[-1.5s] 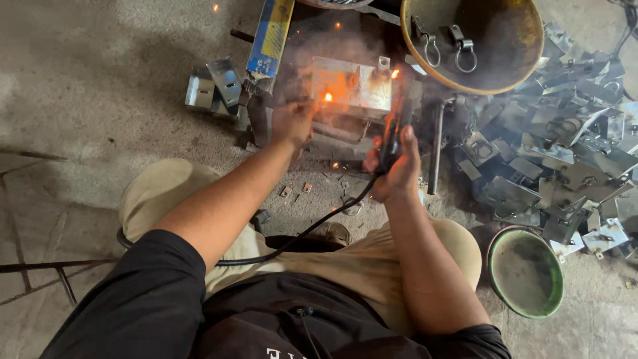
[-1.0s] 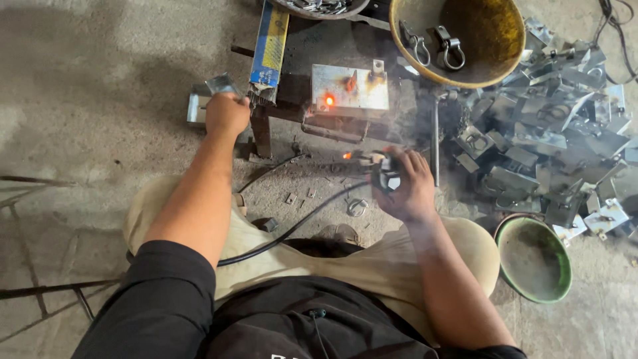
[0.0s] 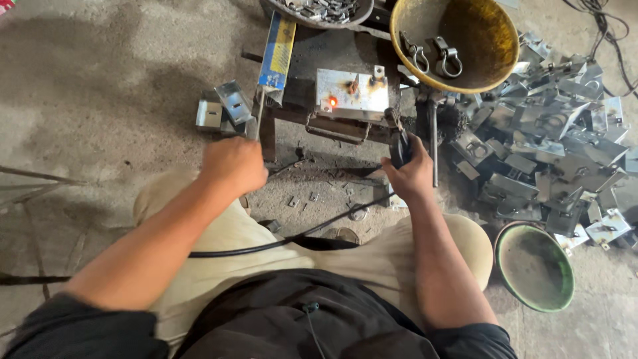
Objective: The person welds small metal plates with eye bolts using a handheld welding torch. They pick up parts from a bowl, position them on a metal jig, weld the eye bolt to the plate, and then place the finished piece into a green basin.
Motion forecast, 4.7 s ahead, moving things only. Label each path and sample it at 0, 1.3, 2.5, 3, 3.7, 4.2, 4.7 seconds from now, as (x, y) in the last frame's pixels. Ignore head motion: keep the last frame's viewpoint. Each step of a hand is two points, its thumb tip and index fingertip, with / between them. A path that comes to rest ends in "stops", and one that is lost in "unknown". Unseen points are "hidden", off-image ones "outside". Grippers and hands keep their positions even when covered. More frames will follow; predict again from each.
black welding electrode holder: (399, 140) (389, 137) (414, 150) (384, 141) (328, 182) (410, 148) (308, 187)
long welding electrode rod: (259, 118) (345, 127) (368, 98) (342, 100) (313, 124) (359, 98) (296, 129)
left hand: (258, 170)/(248, 165) (308, 144)/(315, 136) (274, 64)/(271, 61) (277, 73)/(271, 79) (275, 73)/(269, 73) (271, 72)/(265, 74) (261, 69)/(253, 68)
right hand: (384, 160)/(404, 137) (381, 160)/(384, 151) (368, 188)/(425, 129) (345, 182)/(397, 121) (311, 210)/(336, 161) (355, 173)/(389, 149) (299, 220)/(316, 166)

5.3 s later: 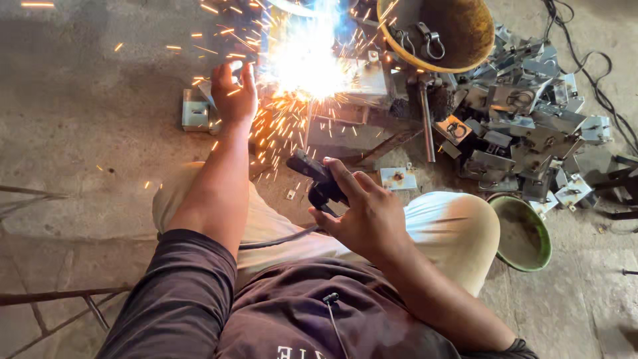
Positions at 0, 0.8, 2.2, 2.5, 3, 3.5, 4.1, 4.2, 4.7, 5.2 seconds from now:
black welding electrode holder: (318, 177) (315, 175) (318, 174) (482, 130) (494, 163) (499, 229) (470, 270) (471, 273) (478, 243) (478, 243)
long welding electrode rod: (308, 125) (307, 120) (309, 122) (391, 104) (493, 83) (494, 165) (456, 228) (455, 232) hidden hidden
metal plate with welded ring and tabs: (351, 78) (351, 78) (351, 78) (351, 78) (351, 78) (354, 90) (394, 114) (401, 142) hidden hidden
left hand: (247, 66)/(239, 64) (246, 63)/(237, 62) (244, 64)/(233, 61) (255, 85)/(246, 63) (335, 132)/(338, 132) (330, 111)/(330, 118) (354, 118)/(346, 126) (367, 138)/(363, 144) (560, 80)/(548, 79) (271, 73)/(273, 74)
right hand: (314, 212)/(330, 158) (311, 210)/(326, 155) (314, 210)/(330, 153) (459, 136)/(492, 109) (522, 157)/(489, 148) (501, 230)/(482, 224) (450, 273)/(450, 286) (449, 275)/(450, 289) (499, 288)/(496, 297) (438, 129)/(437, 139)

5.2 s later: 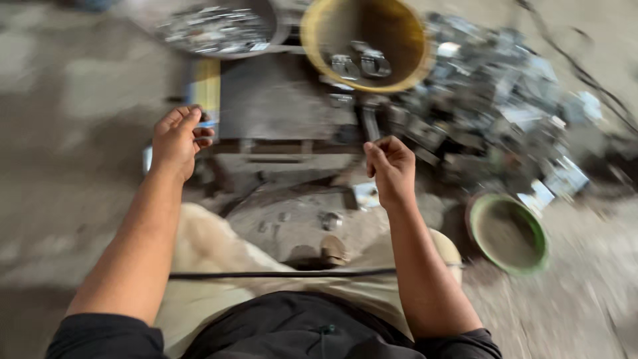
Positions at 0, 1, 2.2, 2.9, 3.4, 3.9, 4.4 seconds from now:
slotted metal plate: (176, 142) (176, 142) (207, 146) (248, 148) (250, 162) stops
metal eye ring with tab: (373, 62) (373, 62) (373, 62) (373, 62) (373, 62) (338, 86) (290, 123)
left hand: (196, 112)/(199, 113) (215, 186)/(216, 177) (178, 170)/(174, 161) (279, 141)/(283, 131) (366, 92)/(349, 87) (328, 105)/(322, 95) (280, 100)/(278, 113)
right hand: (369, 143)/(371, 153) (233, 175)/(232, 138) (272, 148)/(278, 131) (314, 127)/(314, 122) (356, 106)/(355, 103) (358, 108)/(359, 103) (286, 152)/(286, 143)

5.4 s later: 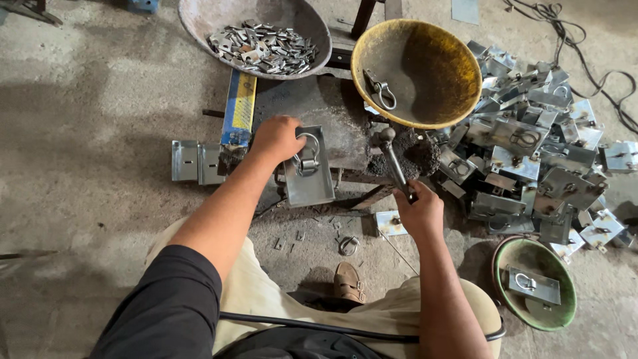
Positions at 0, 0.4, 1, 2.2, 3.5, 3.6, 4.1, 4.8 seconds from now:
black welding electrode holder: hidden hidden hidden (536, 236) (431, 207) stops
long welding electrode rod: (399, 254) (399, 254) (399, 254) (520, 152) (381, 146) (382, 146) (387, 148) (387, 148)
slotted metal plate: (308, 168) (308, 131) (304, 142) (305, 128) stops
metal eye ring with tab: (307, 155) (311, 136) (304, 135) (305, 123) (304, 122) (305, 122) hidden hidden
metal-handled hammer: (397, 167) (398, 169) (406, 177) stops
left hand: (304, 138)/(300, 125) (301, 123)/(293, 124) (304, 139)/(303, 123) (298, 118)/(302, 114) (297, 117)/(299, 113) (297, 117)/(299, 112) (300, 113)/(300, 111) (293, 116)/(298, 110)
right hand: (395, 191)/(406, 181) (404, 195)/(409, 177) (406, 186)/(424, 171) (575, 234)/(529, 219) (405, 218)/(425, 195) (404, 217)/(424, 195) (405, 217)/(427, 191) (404, 218)/(427, 189)

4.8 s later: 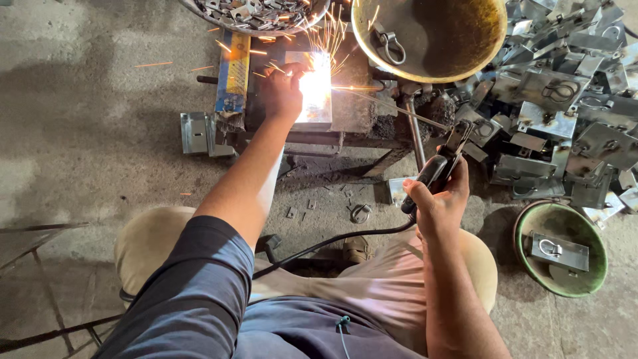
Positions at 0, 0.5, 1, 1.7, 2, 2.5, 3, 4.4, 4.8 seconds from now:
black welding electrode holder: (438, 170) (450, 169) (444, 165) (441, 161) (435, 161) (458, 168) (475, 167) (443, 166) (442, 166)
long welding electrode rod: (391, 105) (411, 92) (399, 89) (415, 69) (405, 69) (438, 56) (427, 92) (393, 114) (392, 113)
slotted metal plate: (309, 88) (309, 88) (309, 88) (309, 88) (307, 91) (304, 91) (318, 102) (307, 95) (308, 95)
metal eye ring with tab: hidden hidden (309, 83) (307, 86) (308, 83) (299, 115) (323, 94) hidden hidden
left hand: (295, 77)/(300, 70) (301, 74)/(301, 71) (303, 78)/(302, 73) (310, 101)/(272, 83) (332, 129)/(287, 103) (269, 128)/(320, 131) (288, 127)/(284, 70) (262, 122)/(265, 72) (263, 123)/(266, 72)
right hand: (410, 183)/(438, 151) (421, 176)/(452, 147) (422, 170)/(446, 145) (434, 154)/(453, 141) (431, 155)/(447, 143) (470, 152)/(477, 150) (467, 163)/(479, 146) (427, 168)/(440, 147) (430, 166)/(441, 146)

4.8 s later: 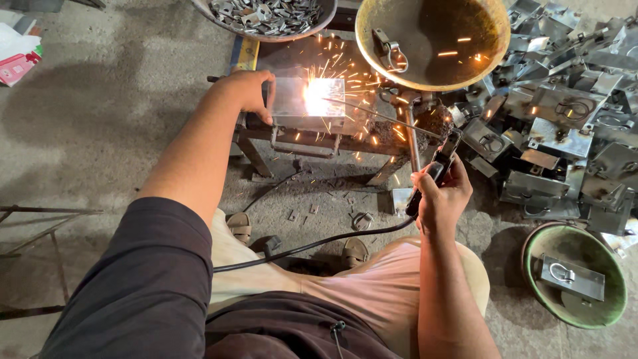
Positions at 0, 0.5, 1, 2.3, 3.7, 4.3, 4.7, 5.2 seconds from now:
black welding electrode holder: (435, 172) (436, 169) (397, 192) (225, 189) (214, 173) (432, 136) (424, 133) (429, 138)
long welding electrode rod: (386, 117) (388, 116) (391, 120) (227, 138) (206, 113) (401, 38) (401, 28) (404, 39)
slotted metal plate: (308, 99) (309, 97) (286, 101) stops
left hand: (264, 125)/(270, 77) (266, 123)/(271, 75) (319, 200)/(318, 186) (339, 189)/(342, 172) (333, 197)/(342, 175) (289, 162)/(295, 149) (243, 18)/(242, 16) (245, 32)/(240, 28)
right hand: (421, 170)/(434, 150) (424, 168)/(436, 151) (371, 197)/(387, 184) (213, 209)/(232, 167) (204, 186)/(216, 151) (471, 102)/(449, 102) (448, 103)/(436, 101) (447, 113)/(439, 106)

